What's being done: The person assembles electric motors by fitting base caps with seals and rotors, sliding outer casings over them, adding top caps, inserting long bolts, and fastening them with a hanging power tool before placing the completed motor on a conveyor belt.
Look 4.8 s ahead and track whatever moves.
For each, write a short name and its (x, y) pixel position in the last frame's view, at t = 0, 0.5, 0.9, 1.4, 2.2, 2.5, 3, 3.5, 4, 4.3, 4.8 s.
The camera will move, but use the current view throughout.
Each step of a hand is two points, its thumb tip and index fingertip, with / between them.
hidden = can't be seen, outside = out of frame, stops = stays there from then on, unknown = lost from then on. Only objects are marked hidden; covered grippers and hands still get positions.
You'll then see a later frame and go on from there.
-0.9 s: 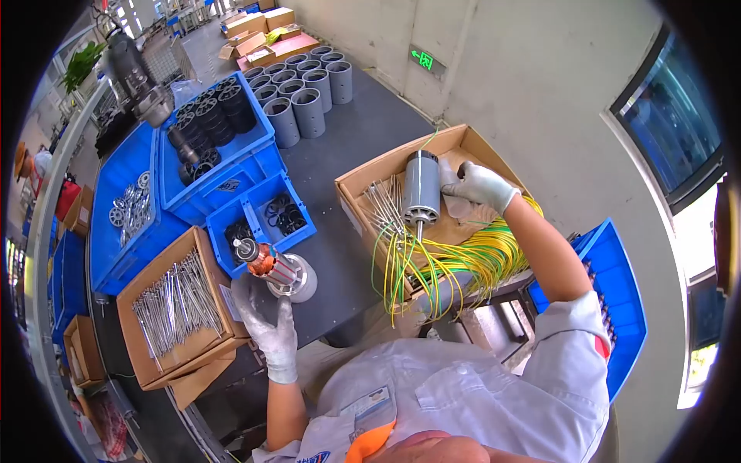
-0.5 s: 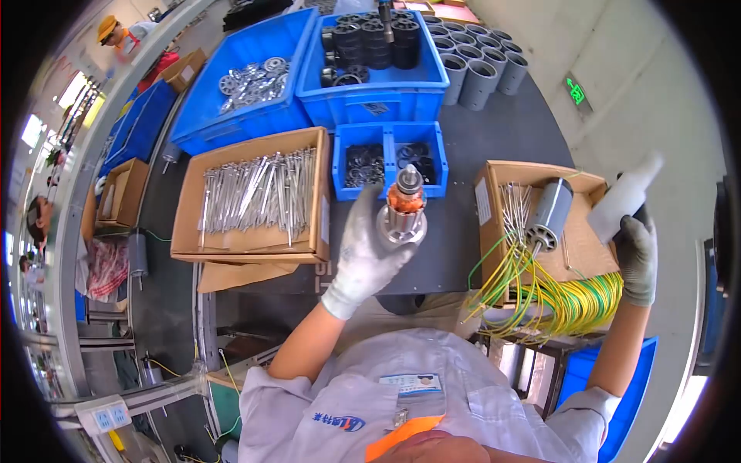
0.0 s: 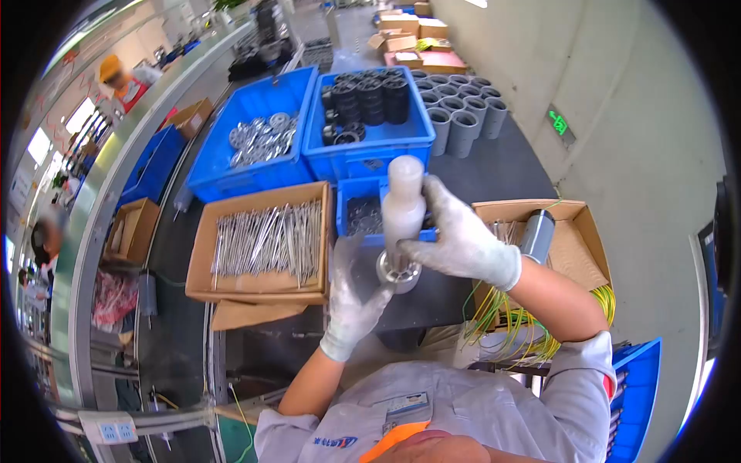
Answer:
white plastic guide sleeve: (403, 208) (403, 213) (403, 213) (403, 213) hidden hidden hidden (466, 177) (469, 206) stops
gray cylindrical motor casing: (462, 133) (461, 133) (473, 144) (482, 266) (410, 180) (422, 237) (410, 246) (400, 253) stops
left hand: (392, 288)/(349, 238) (375, 321)/(328, 285) (378, 347)/(352, 308) (448, 290)/(468, 259) (368, 136)/(357, 67) (425, 192)/(424, 152) (338, 216)/(345, 162) (359, 223)/(356, 221) (360, 226)/(362, 226) (362, 226)/(368, 222) (363, 221)/(370, 218)
right hand: (403, 243)/(407, 188) (459, 138)/(468, 124) (481, 131)/(482, 134) (497, 284)/(511, 233) (399, 211)/(408, 116) (398, 263)/(402, 185) (473, 262)/(447, 159) (453, 180)/(463, 159) (464, 175)/(467, 150) (377, 135)/(376, 124) (353, 136)/(363, 135)

